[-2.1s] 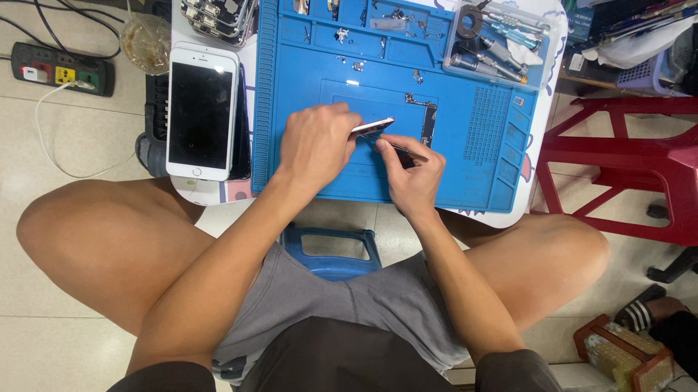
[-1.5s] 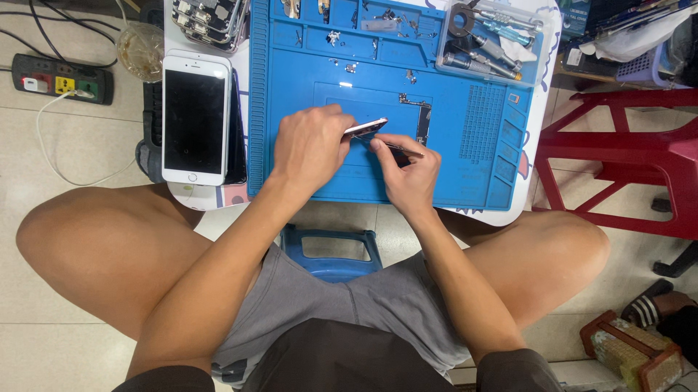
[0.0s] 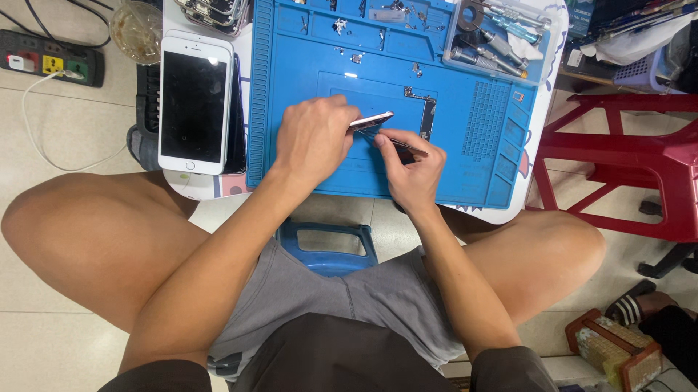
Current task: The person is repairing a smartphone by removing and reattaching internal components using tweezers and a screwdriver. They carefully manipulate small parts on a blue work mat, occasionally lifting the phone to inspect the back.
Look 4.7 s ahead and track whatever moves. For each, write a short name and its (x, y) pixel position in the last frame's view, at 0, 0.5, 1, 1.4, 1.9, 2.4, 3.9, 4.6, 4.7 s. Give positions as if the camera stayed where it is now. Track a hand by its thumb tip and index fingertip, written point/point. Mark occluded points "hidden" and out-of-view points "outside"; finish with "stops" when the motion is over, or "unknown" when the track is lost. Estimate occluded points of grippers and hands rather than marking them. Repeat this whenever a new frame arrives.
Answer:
curved metal tweezers: (398, 145) (410, 146) (483, 126) (471, 133) stops
gray precision screwdriver: (499, 45) (499, 45) (499, 45) (499, 45) (503, 42) (528, 33) (378, 121) stops
left hand: (342, 129)/(344, 135) (343, 129)/(346, 135) (342, 130)/(346, 134) (347, 132)/(349, 137) (351, 132)/(356, 126) (352, 130)/(355, 122) (345, 128)/(334, 133) stops
right hand: (381, 132)/(377, 132) (388, 134)/(388, 137) (489, 126)/(478, 111) (474, 138)/(477, 126) (520, 49)/(515, 43) (536, 35)/(539, 27) (363, 116)/(376, 116) stops

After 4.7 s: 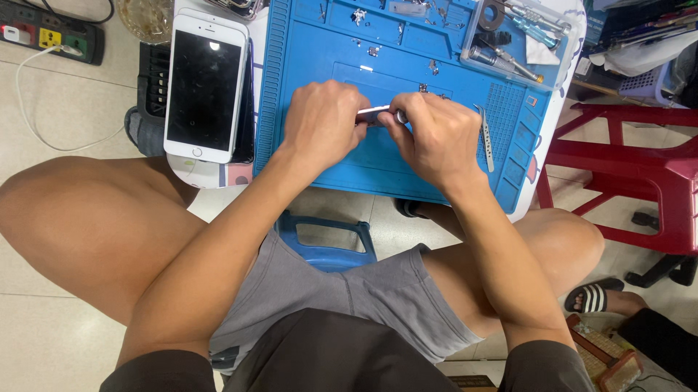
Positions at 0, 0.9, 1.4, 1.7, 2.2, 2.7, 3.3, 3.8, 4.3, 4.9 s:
gray precision screwdriver: (399, 117) (398, 117) (394, 117) (387, 112) (368, 100) (365, 105) (366, 108) stops
left hand: (360, 126)/(351, 127) (361, 124)/(352, 126) (361, 124)/(354, 125) (360, 116)/(353, 120) (360, 113)/(345, 111) stops
right hand: (384, 109)/(395, 109) (384, 110)/(394, 112) (381, 105)/(391, 111) (381, 96)/(376, 98) (362, 89)/(366, 89) (364, 87)/(368, 91) (362, 90)/(372, 90) (371, 90)/(381, 95) stops

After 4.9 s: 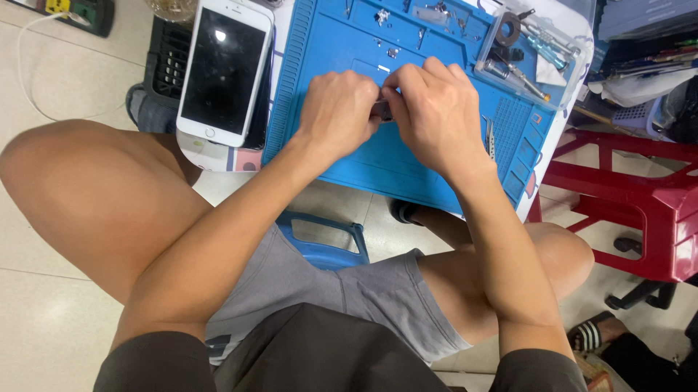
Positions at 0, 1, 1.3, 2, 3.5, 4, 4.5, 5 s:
rose gold phone housing: (377, 109) (374, 109) (377, 106) (379, 112) (428, 118) (447, 150) (445, 153) (442, 157)
gray precision screwdriver: (385, 108) hidden hidden hidden (541, 66) (566, 64) stops
left hand: (372, 109)/(360, 109) (372, 112)/(359, 109) (372, 109)/(362, 110) (371, 111)/(362, 110) (444, 134)/(420, 142) (463, 170)/(454, 168) (471, 163)/(463, 161) (466, 172)/(459, 160)
right hand: (390, 85)/(400, 92) (394, 94)/(397, 98) (391, 91)/(399, 85) (394, 103)/(400, 101) (552, 82)/(549, 70) (451, 185)/(450, 184) (451, 183)/(452, 185) (450, 185)/(450, 191)

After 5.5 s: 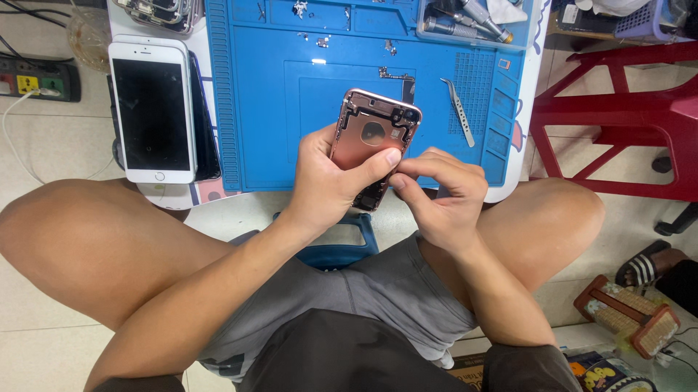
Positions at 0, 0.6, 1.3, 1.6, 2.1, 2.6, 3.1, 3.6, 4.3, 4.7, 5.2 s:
rose gold phone housing: (371, 144) (372, 137) (351, 90) (354, 95) (354, 98) stops
gray precision screwdriver: (476, 12) (476, 12) (478, 3) (497, 13) (389, 82) (380, 87) (374, 90) (350, 95) (343, 101) (350, 96) (355, 100)
left hand: (401, 149)/(388, 146) (394, 146)/(376, 143) (339, 98)/(332, 98) (341, 101)/(334, 100) (340, 105)/(333, 102) (341, 102)/(333, 97) (341, 100)/(335, 97) (333, 104)/(333, 99) (334, 100)/(331, 100) (332, 103)/(332, 98) (339, 106)/(333, 97)
right hand: (390, 172)/(392, 173) (387, 163)/(386, 163) (488, 18)/(500, 11) (506, 14)/(511, 6) (380, 80)/(385, 83) (371, 85)/(378, 85) (365, 86)/(371, 88) (363, 85)/(359, 77) (354, 85)/(357, 83) (351, 91)/(349, 76) (348, 96)/(361, 84)

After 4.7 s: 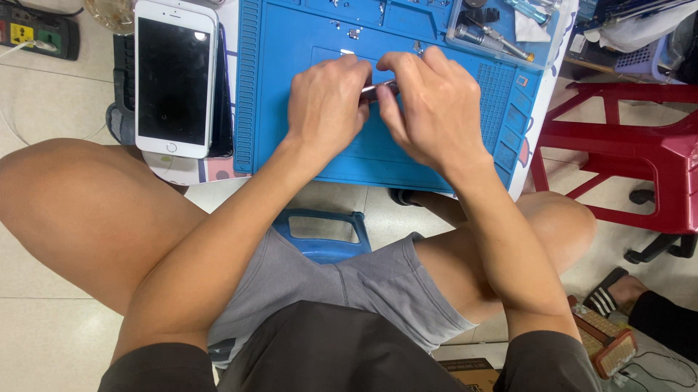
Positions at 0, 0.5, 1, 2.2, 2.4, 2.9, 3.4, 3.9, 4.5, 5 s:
gray precision screwdriver: (392, 88) (395, 93) (422, 100) (408, 100) (406, 100) (413, 105) (417, 96) (414, 98) (401, 84) (404, 75)
right hand: (385, 84)/(386, 68) (380, 89)/(396, 78) (404, 97)/(415, 90) (393, 98)/(403, 90) (394, 95)/(403, 91) (398, 100)/(408, 93) (403, 91)/(412, 83) (402, 90)/(409, 83) (409, 84)/(400, 73) (411, 76)/(403, 66)

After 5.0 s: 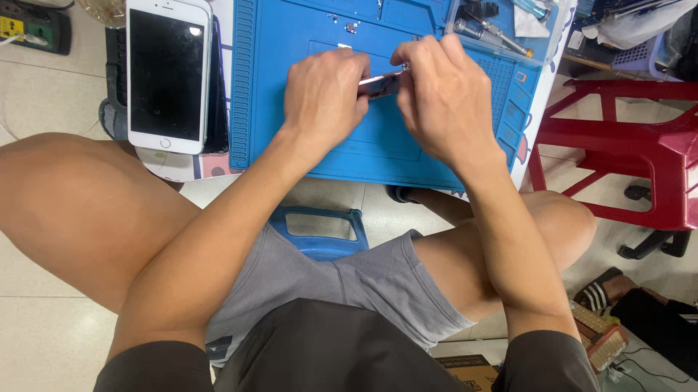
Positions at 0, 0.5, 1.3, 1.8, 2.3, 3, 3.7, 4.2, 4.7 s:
curved metal tweezers: hidden hidden hidden hidden hidden (478, 119) (473, 120) (414, 128) (415, 118)
gray precision screwdriver: (404, 69) (404, 68) (403, 83) (411, 84) (450, 82) (517, 19) (510, 15) stops
right hand: (410, 70)/(402, 60) (408, 77)/(399, 62) (398, 80)/(402, 70) (406, 84)/(407, 71) (442, 78)/(451, 76) (519, 25)/(522, 18) (469, 121)/(488, 115) (393, 131)/(393, 130) (393, 106)/(395, 108)

